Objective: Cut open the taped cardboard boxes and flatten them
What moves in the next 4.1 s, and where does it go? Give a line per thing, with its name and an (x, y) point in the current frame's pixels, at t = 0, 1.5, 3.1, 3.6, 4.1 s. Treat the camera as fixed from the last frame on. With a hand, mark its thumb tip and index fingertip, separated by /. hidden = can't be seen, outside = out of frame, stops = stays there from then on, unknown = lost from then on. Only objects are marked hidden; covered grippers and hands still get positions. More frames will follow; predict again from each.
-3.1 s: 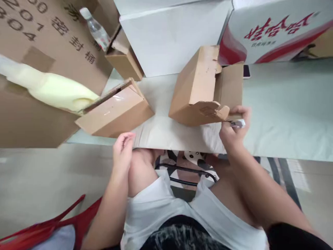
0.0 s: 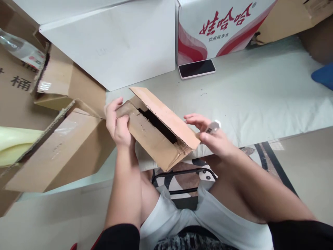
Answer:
small brown cardboard box: (156, 128) (168, 94) (170, 100) stops
white utility knife: (213, 127) (217, 137) hidden (216, 154) (223, 136)
left hand: (127, 116)/(124, 100) (142, 111)/(155, 110) (181, 139)/(176, 119) (183, 141)/(177, 119) (182, 140)/(174, 116)

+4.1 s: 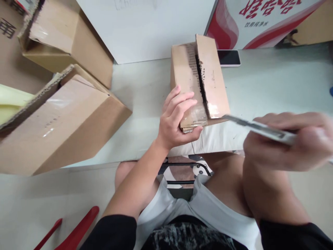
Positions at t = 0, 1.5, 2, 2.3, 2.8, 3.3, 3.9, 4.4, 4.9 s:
small brown cardboard box: (199, 83) (190, 135) (196, 136) (192, 133) (176, 109) (175, 98) (173, 100) (172, 102) (171, 104)
white utility knife: (271, 131) hidden hidden hidden (228, 108) stops
left hand: (207, 131)/(198, 103) (153, 85)/(164, 89) (152, 93)/(172, 94) (160, 107)/(153, 97) (136, 87)/(154, 82) (127, 85)/(144, 82) (125, 85)/(142, 81) (127, 85)/(144, 79) (126, 86)/(145, 78)
right hand: (287, 128)/(261, 135) (250, 113)/(219, 115) (258, 98)/(236, 106) (259, 96)/(242, 100) (225, 114)/(218, 99) (211, 118)/(217, 97) (215, 115)/(212, 99) (215, 112)/(211, 103) (213, 113)/(211, 105)

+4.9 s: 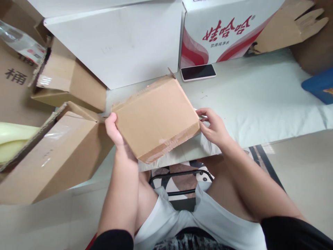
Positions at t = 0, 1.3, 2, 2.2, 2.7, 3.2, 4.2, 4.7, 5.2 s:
small brown cardboard box: (156, 119) (162, 121) (166, 105) (173, 101) (190, 81) (148, 82) (171, 94) (168, 93) (169, 102)
left hand: (114, 112)/(129, 103) (119, 110)/(131, 104) (117, 113)/(126, 108) (127, 111)/(140, 104) (177, 132)/(157, 103) (145, 112)/(143, 108) (139, 112)/(144, 107) (154, 117)/(141, 114) (151, 115)/(148, 116)
right hand: (197, 121)/(194, 114) (204, 113)/(196, 106) (227, 109)/(200, 102) (192, 120)/(187, 114) (196, 116)/(193, 118) (191, 124)/(192, 105) (200, 113)/(201, 112) (203, 107)/(210, 101) (201, 108)/(203, 103)

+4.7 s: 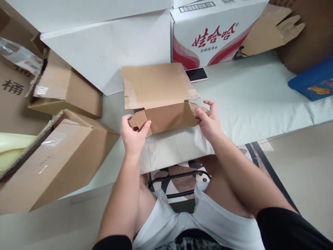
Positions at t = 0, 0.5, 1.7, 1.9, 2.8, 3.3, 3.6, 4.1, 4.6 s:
small brown cardboard box: (160, 97) (162, 106) (149, 98) (144, 94) outside (266, 35) stops
narrow taped cardboard box: (58, 160) (58, 160) (58, 160) (58, 160) (58, 160) (58, 160) (58, 160) (31, 168) (157, 80)
left hand: (149, 121)/(136, 118) (146, 119)/(144, 120) (139, 119)/(136, 115) (133, 116)/(130, 115) (129, 117)/(135, 128) (141, 118)/(140, 125) (154, 129)/(152, 134) (152, 129)/(154, 130) (138, 121)/(140, 129)
right hand: (195, 109)/(202, 103) (194, 110)/(196, 105) (190, 113)/(189, 114) (192, 118)/(188, 119) outside (250, 73)/(256, 66) (138, 131)/(128, 127) (78, 137)/(74, 137) (203, 115)/(210, 109)

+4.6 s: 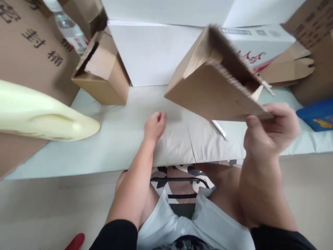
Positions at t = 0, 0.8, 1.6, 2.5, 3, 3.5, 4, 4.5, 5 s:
narrow taped cardboard box: (216, 80) (197, 123) (195, 126) stops
left hand: (164, 114)/(163, 123) (177, 123)/(165, 127) (171, 125)/(163, 129) (171, 124)/(165, 130) (171, 122)/(165, 130) (169, 119)/(166, 130) (171, 119)/(164, 130) stops
right hand: (245, 117)/(254, 113) (219, 138)/(221, 136) (228, 141)/(212, 129) (259, 134)/(213, 127) (258, 131)/(213, 128) (240, 124)/(214, 129) (241, 124)/(215, 129) (239, 124)/(216, 131) (237, 124)/(217, 131)

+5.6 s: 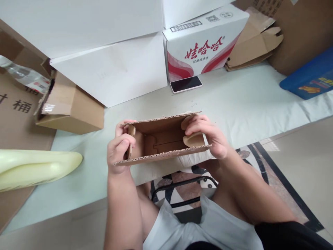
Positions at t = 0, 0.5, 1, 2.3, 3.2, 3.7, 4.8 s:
left hand: (127, 139)/(133, 149) (132, 144)/(135, 143) (115, 144)/(136, 137) (139, 143)/(147, 136) (137, 142)/(145, 137) (134, 145)/(142, 143) (132, 144)/(140, 145)
right hand: (214, 155)/(186, 139) (195, 150)/(185, 140) (193, 144)/(182, 140) (193, 127)/(189, 125) stops

